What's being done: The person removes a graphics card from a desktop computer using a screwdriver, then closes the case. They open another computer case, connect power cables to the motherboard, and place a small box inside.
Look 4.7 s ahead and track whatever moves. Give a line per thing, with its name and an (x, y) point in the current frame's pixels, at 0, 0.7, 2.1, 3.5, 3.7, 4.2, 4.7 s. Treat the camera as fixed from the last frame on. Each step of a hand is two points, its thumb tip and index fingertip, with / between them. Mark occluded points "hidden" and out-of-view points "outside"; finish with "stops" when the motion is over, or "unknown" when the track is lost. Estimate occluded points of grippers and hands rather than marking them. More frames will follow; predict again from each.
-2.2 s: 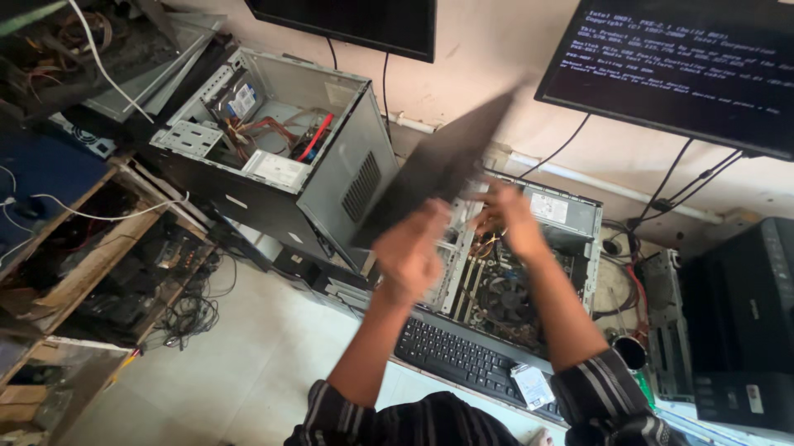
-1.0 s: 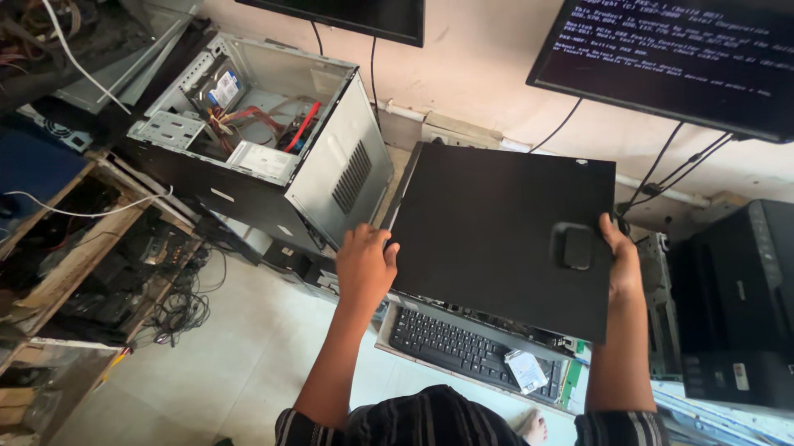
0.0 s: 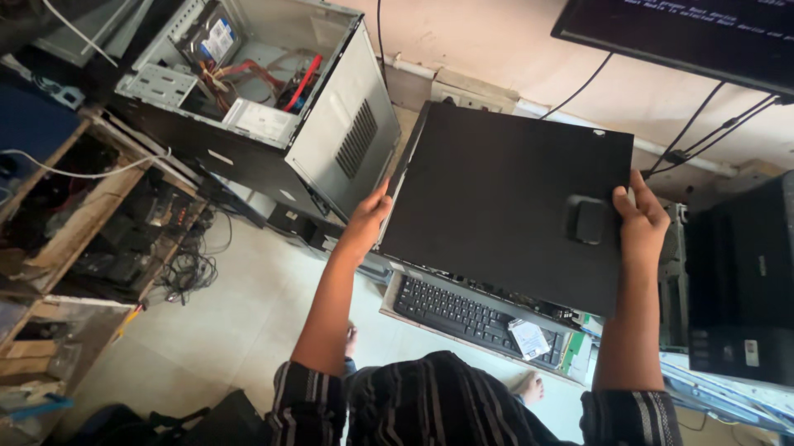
left hand: (391, 197)/(389, 182) (398, 201)/(389, 173) (418, 186)/(399, 156) (403, 179)/(400, 161) (405, 180)/(400, 161) (417, 186)/(399, 159) (421, 188)/(406, 160)
right hand: (617, 191)/(634, 173) (618, 201)/(630, 186) (614, 202)/(632, 178) (620, 193)/(629, 166) (621, 187)/(635, 162) (584, 202)/(622, 182) (593, 183)/(643, 152)

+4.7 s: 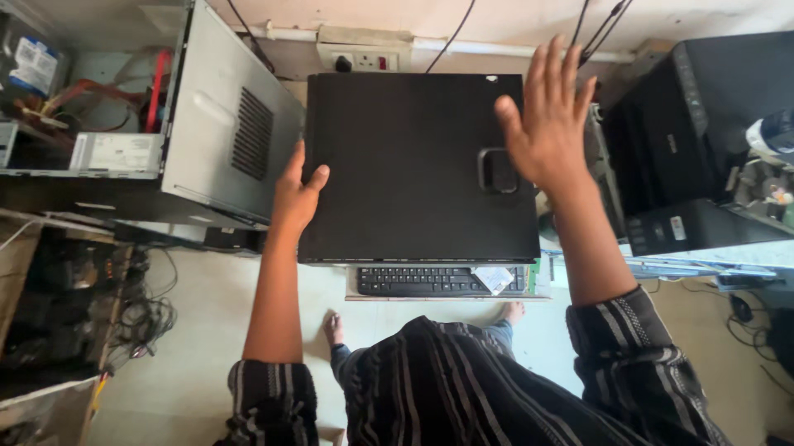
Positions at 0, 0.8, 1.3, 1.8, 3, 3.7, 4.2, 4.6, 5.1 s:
left hand: (327, 167)/(304, 139) (326, 167)/(300, 138) (451, 96)/(435, 61) (469, 80)/(451, 71) (461, 83)/(444, 73) (422, 262)/(409, 208) (408, 257)/(402, 223) (408, 256)/(400, 227) (305, 247)/(276, 230)
right hand: (496, 110)/(536, 61) (499, 179)/(547, 131) (442, 270)/(448, 224) (445, 259)/(448, 228) (463, 144)/(491, 91) (460, 156)/(475, 114) (423, 208)/(426, 158) (427, 207)/(451, 250) (524, 178)/(538, 162)

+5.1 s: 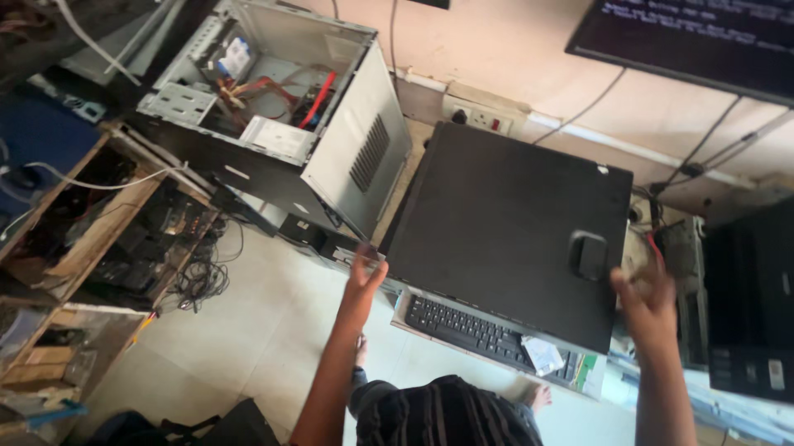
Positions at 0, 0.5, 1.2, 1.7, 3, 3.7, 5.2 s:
black side panel with latch: (509, 233) (512, 235) (509, 237) (511, 239) (608, 283) (413, 172) (244, 81)
slim black desktop computer: (505, 239) (510, 242) (506, 244) (508, 246) (604, 289) (417, 179) (294, 122)
grey and black vented side panel: (359, 146) (359, 146) (413, 133) (422, 148) (410, 178) hidden (414, 172)
left hand: (388, 265)/(366, 241) (356, 221)/(324, 202) (387, 204)/(378, 198) (390, 220)/(388, 200) (456, 277)/(456, 246) (234, 228)/(242, 189) (420, 243)/(410, 207)
right hand: (613, 276)/(631, 267) (603, 283)/(597, 276) (606, 286)/(595, 279) (602, 285)/(587, 285) (729, 344)/(712, 329) (557, 194)/(542, 191) (537, 261)/(528, 257)

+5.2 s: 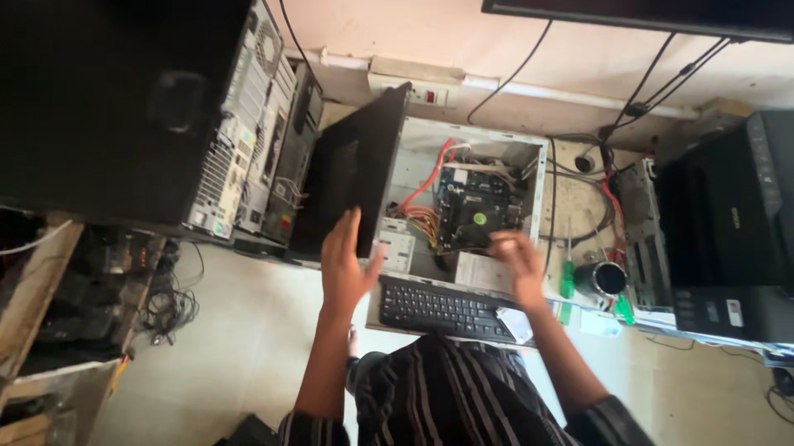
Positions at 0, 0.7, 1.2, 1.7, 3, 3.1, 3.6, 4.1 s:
grey and black vented side panel: (351, 173) (307, 145) stops
small silver hard drive: (515, 325) (515, 325) (515, 325) (525, 321) (502, 280) stops
black SSD with orange lettering: hidden hidden hidden hidden (527, 321) (533, 324) (521, 328) (401, 288)
left hand: (378, 248)/(357, 213) (271, 195)/(275, 194) (336, 252)/(324, 262) (421, 244)/(414, 233) (408, 247)/(412, 234) (408, 247)/(411, 234) (350, 257)/(357, 233) (322, 267)/(346, 236)
right hand: (506, 238)/(495, 233) (525, 235)/(507, 221) (583, 284)/(571, 281) (510, 329)/(531, 304) (556, 314)/(560, 307) (533, 336)/(544, 310) (515, 347)/(526, 312) (405, 317)/(406, 274)

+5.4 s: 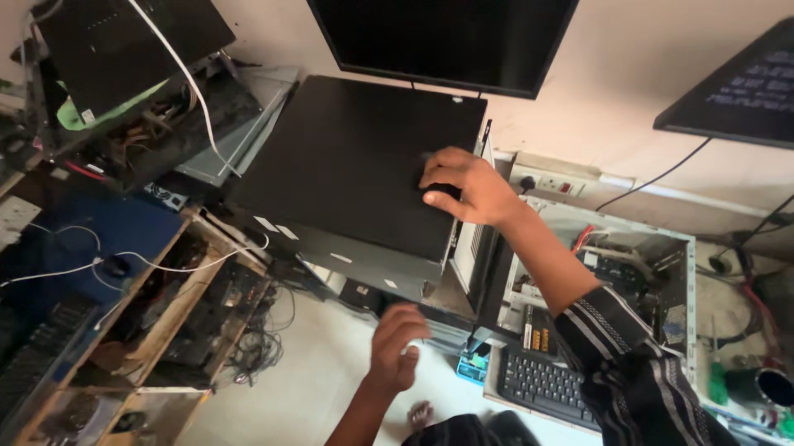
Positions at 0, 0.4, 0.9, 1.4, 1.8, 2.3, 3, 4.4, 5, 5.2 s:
black side panel with latch: (360, 161) (354, 156) (368, 161) (392, 134) (369, 92) (363, 89) (375, 104) (353, 85) (347, 79) (348, 68)
black SATA cable: hidden hidden hidden hidden hidden hidden hidden (394, 180) (429, 104) (426, 96)
left hand: (417, 346)/(425, 333) (361, 306)/(356, 294) (377, 253)/(347, 203) (340, 206)/(319, 168) (292, 168)/(295, 147) (281, 157)/(289, 137) (288, 172)/(296, 152) (275, 164)/(283, 144) (273, 158)/(281, 141) (269, 157)/(280, 137)
right hand: (425, 199)/(425, 185) (413, 190)/(422, 179) (390, 174)/(431, 178) (360, 119)/(420, 107) (527, 39)/(514, 61) (439, 207)/(425, 192) (433, 189)/(417, 174) (404, 195)/(397, 191) (412, 129)/(411, 119) (447, 123)/(437, 125)

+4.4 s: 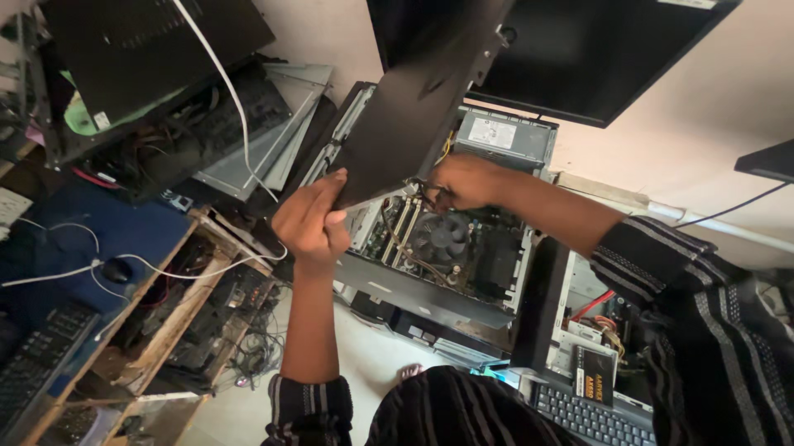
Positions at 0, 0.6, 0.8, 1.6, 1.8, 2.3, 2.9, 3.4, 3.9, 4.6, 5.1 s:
black side panel with latch: (416, 105) (406, 97) (409, 86) (422, 97) (425, 96) (405, 89) (434, 199) (423, 196) stops
black SATA cable: (434, 193) (486, 119) (483, 110) (495, 126) (495, 92) (585, 57) (637, 205) outside outside outside (776, 366)
left hand: (338, 202)/(340, 172) (333, 193)/(335, 167) (329, 191)/(334, 163) (331, 191)/(336, 164) (333, 191)/(338, 164) (325, 186)/(327, 160) (387, 218)/(382, 214) (515, 395)/(531, 396) (671, 359)/(630, 298) (699, 384)/(701, 387) (670, 340)/(658, 345)
right hand: (445, 209)/(437, 205) (466, 145)/(465, 135) (505, 142)/(493, 142) (514, 117)/(506, 138) (532, 75)/(509, 96) outside/(690, 31) (639, 172)/(635, 204) outside outside outside outside

